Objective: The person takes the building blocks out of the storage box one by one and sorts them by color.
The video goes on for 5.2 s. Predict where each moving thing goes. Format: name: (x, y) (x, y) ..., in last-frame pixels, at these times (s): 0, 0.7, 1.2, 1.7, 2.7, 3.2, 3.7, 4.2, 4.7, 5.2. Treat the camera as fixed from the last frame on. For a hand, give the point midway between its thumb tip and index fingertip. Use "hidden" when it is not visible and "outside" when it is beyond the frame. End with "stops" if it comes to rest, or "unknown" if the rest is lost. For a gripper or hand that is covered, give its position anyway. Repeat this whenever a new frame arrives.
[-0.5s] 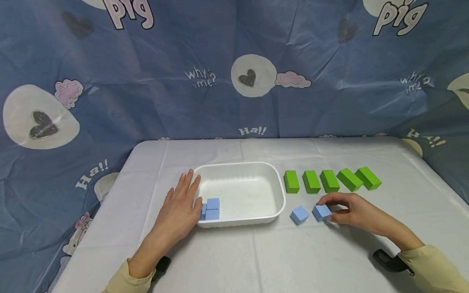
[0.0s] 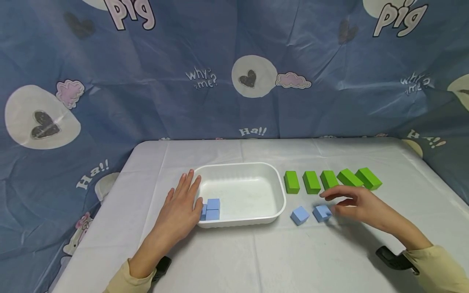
light blue cube block: (213, 204) (213, 204) (213, 204) (213, 204) (213, 205) (220, 206) (220, 203) (229, 196) (243, 187) (264, 179)
right hand: (322, 202) (297, 187) (264, 189) (232, 199) (211, 203) (215, 207) (217, 203) (224, 196) (240, 187) (262, 180)

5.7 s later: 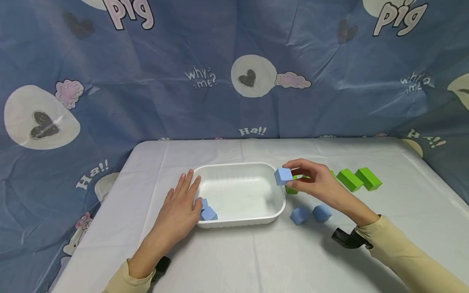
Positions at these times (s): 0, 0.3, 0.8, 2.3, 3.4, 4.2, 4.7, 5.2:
light blue cube block: (284, 177) (296, 177) (317, 185) (342, 210) stops
right hand: (281, 177) (294, 178) (316, 184) (346, 203) (303, 185) (249, 198) (226, 202) (208, 210)

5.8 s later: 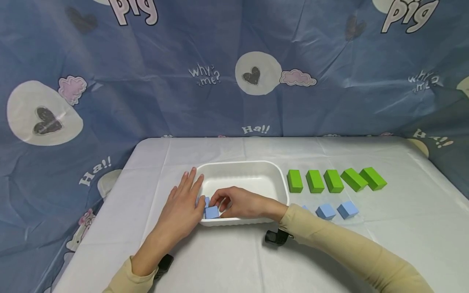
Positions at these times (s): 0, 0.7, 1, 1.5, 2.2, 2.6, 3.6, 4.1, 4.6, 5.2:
light blue cube block: (212, 212) (214, 207) (217, 203) (225, 197) (244, 190) (259, 186) (308, 177) (336, 179) (360, 190) (370, 205)
right hand: (211, 214) (213, 206) (217, 203) (224, 196) (245, 189) (258, 186) (307, 178) (335, 180) (358, 190) (367, 204)

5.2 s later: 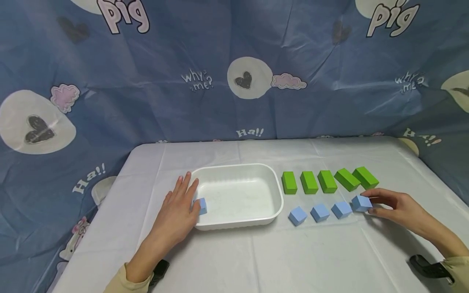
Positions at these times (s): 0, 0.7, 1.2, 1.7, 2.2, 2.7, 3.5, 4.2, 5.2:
right hand: (359, 203) (364, 201) (361, 194) (336, 184) (296, 184) (260, 191) (221, 205) (201, 205) (202, 208)

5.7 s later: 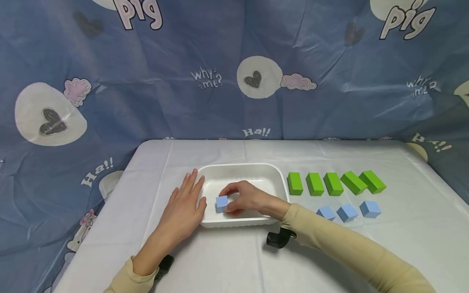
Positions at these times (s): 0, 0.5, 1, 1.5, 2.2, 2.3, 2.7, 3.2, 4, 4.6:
light blue cube block: (221, 203) (229, 195) (245, 184) (266, 177) (309, 170) (315, 169) (336, 169) (362, 175) (390, 192) (389, 202)
right hand: (218, 205) (225, 195) (242, 185) (264, 176) (307, 170) (314, 170) (336, 169) (361, 175) (388, 189) (386, 199)

